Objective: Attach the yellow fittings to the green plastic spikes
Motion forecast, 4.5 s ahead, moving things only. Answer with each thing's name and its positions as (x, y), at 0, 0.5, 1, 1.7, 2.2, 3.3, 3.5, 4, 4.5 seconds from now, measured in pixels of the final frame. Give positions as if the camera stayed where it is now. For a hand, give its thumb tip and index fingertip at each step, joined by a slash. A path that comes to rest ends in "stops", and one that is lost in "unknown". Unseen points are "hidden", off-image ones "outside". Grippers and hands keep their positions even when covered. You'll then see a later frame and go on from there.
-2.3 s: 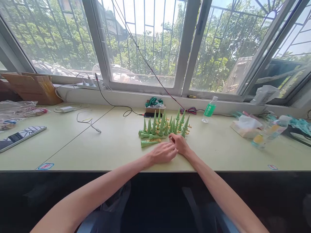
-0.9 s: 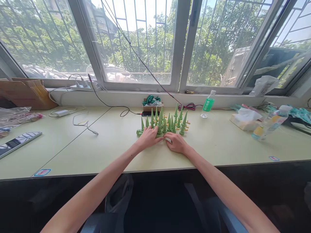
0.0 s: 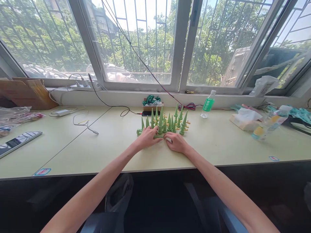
green plastic spike: hidden (150, 142) (151, 140) (157, 139) (162, 131) (165, 130) (165, 130) (164, 134) (164, 134)
yellow plastic fitting: (157, 140) (157, 140) (157, 140) (163, 139) (168, 130) (167, 132) stops
left hand: (162, 139)/(159, 133) (153, 145)/(152, 144) (150, 139)/(150, 142) (155, 142)/(153, 145) (168, 131)/(165, 136) (165, 129)/(165, 134) (164, 129)/(162, 136) (162, 127)/(163, 133) (161, 128)/(163, 130)
right hand: (167, 140)/(164, 140) (167, 139)/(163, 137) (164, 142)/(159, 141) (164, 141)/(163, 141) (170, 131)/(168, 132) (169, 133)/(166, 130) (169, 133)/(166, 133) stops

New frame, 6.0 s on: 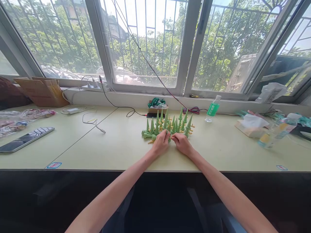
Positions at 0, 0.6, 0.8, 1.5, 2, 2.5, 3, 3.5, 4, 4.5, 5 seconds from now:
left hand: (169, 133)/(168, 138) (174, 142)/(172, 138) (174, 142)/(172, 138) (174, 143)/(169, 140) (174, 139)/(170, 138) (171, 135)/(168, 137) (170, 134)/(167, 137) (169, 133)/(168, 138) (168, 131)/(167, 136) (167, 130)/(167, 136) (171, 134)/(168, 139)

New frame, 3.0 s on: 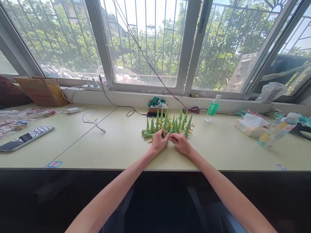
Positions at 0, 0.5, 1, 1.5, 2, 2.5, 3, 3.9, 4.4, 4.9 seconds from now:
green plastic spike: (165, 135) (167, 138) (167, 138) (167, 138) (170, 137) (168, 137) (169, 137) (170, 136) (171, 135) (172, 137)
left hand: (170, 134)/(167, 137) (169, 132)/(168, 138) (168, 131)/(167, 136) (167, 130)/(167, 136) (171, 133)/(168, 139) (168, 131)/(166, 137) (168, 131)/(166, 137) (169, 130)/(169, 135) (170, 129)/(171, 133) (175, 137)/(172, 130)
right hand: (170, 138)/(170, 142) (172, 137)/(175, 143) (170, 137)/(171, 139) (171, 138)/(170, 137) (172, 137)/(175, 143) (170, 139)/(169, 136) (171, 139)/(170, 139) (174, 134)/(175, 141) (175, 133)/(175, 138) (177, 132)/(180, 138)

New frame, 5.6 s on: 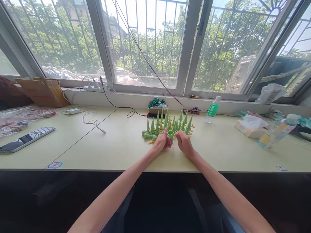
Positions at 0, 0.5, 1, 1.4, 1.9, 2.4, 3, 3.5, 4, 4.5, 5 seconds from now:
left hand: (167, 128)/(171, 145) (173, 133)/(172, 139) (174, 137)/(173, 133) (169, 130)/(170, 145) (174, 134)/(174, 143) (173, 138)/(174, 131) (168, 129)/(172, 141) (174, 137)/(170, 141) (175, 138)/(173, 137) (174, 139)/(173, 139) (171, 134)/(170, 136)

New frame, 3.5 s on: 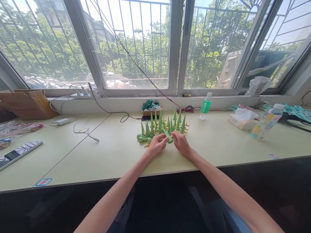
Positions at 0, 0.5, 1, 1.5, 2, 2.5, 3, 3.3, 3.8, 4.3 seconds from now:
left hand: (170, 137)/(167, 142) (171, 139)/(170, 137) (170, 140)/(170, 140) (167, 135)/(166, 137) (171, 140)/(171, 134) (171, 142)/(171, 137) (170, 143)/(172, 139) (170, 140)/(172, 136) stops

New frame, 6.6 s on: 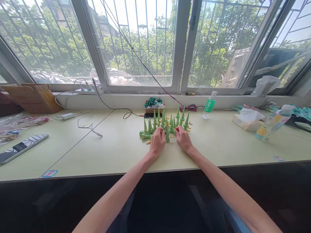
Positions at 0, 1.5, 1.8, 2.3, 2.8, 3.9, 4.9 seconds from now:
right hand: (176, 130)/(175, 132) (176, 130)/(175, 133) (175, 130)/(175, 134) (175, 130)/(175, 134) (173, 131)/(173, 135) (171, 134)/(170, 134) (170, 135)/(170, 136)

